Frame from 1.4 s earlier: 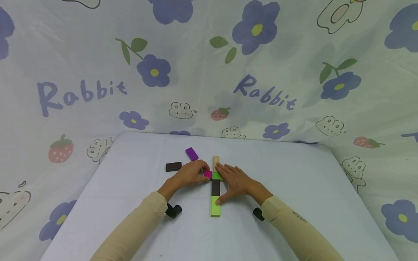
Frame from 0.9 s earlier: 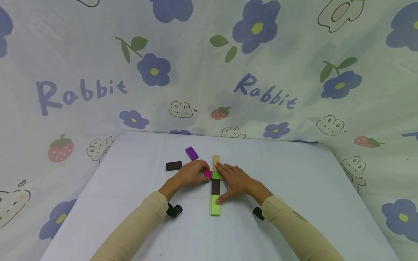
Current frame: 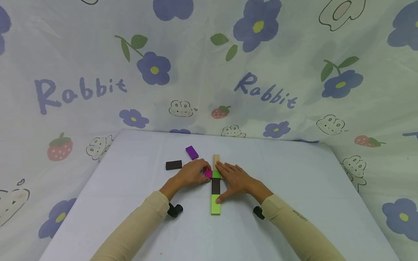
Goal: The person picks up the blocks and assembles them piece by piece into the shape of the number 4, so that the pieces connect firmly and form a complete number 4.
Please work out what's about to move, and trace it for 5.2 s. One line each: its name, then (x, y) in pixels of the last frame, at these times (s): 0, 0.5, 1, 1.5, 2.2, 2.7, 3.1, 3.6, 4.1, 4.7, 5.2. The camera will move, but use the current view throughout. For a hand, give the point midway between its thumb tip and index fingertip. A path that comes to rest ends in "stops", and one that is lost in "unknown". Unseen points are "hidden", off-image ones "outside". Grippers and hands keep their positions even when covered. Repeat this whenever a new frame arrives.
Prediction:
pink square block: (208, 174) (208, 174) (208, 174) (208, 174) (209, 174) (207, 174) (199, 169) (179, 171) (174, 176) stops
left hand: (203, 177) (203, 177) (203, 177) (203, 177) (203, 177) (202, 176) (193, 172) (173, 175) (168, 180) (168, 181) (165, 176)

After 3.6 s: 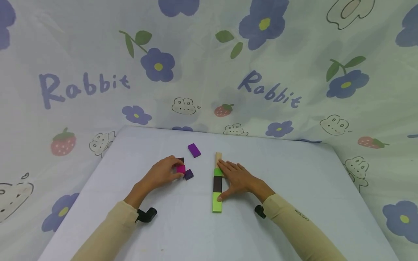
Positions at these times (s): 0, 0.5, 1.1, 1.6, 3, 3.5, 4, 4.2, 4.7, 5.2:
pink square block: (181, 169) (176, 174) stops
left hand: (175, 173) (171, 177) (170, 178) (167, 174) (170, 161) stops

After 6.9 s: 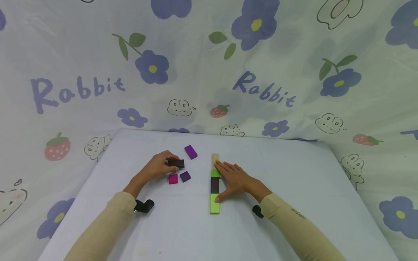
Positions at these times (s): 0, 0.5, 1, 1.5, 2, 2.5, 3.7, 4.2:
dark brown rectangular block: (176, 163) (182, 164) (189, 165) (196, 167) (202, 170) (203, 171) stops
left hand: (171, 166) (177, 165) (183, 167) (191, 169) (197, 172) (198, 173) stops

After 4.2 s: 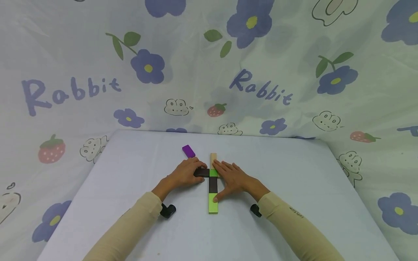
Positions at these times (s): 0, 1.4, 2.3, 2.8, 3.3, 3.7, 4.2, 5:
left hand: (198, 175) (197, 174) (195, 173) (191, 173) (185, 174) (179, 174) (174, 177) (175, 179)

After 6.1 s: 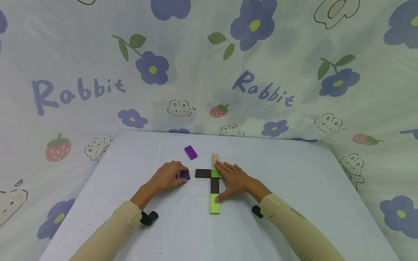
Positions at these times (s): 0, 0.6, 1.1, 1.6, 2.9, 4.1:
left hand: (180, 177) (182, 174) (185, 173) (186, 173) (187, 174) (183, 152)

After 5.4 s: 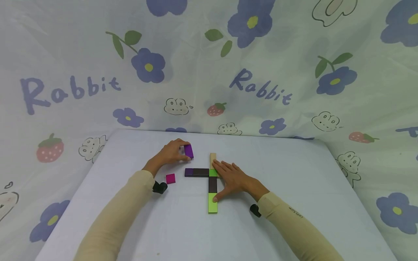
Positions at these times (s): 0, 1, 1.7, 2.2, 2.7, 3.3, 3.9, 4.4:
purple rectangular block: (189, 152) (189, 158) (190, 159) (190, 159) (190, 160) (190, 162) (190, 162) hidden
left hand: (182, 152) (182, 160) (184, 160) stops

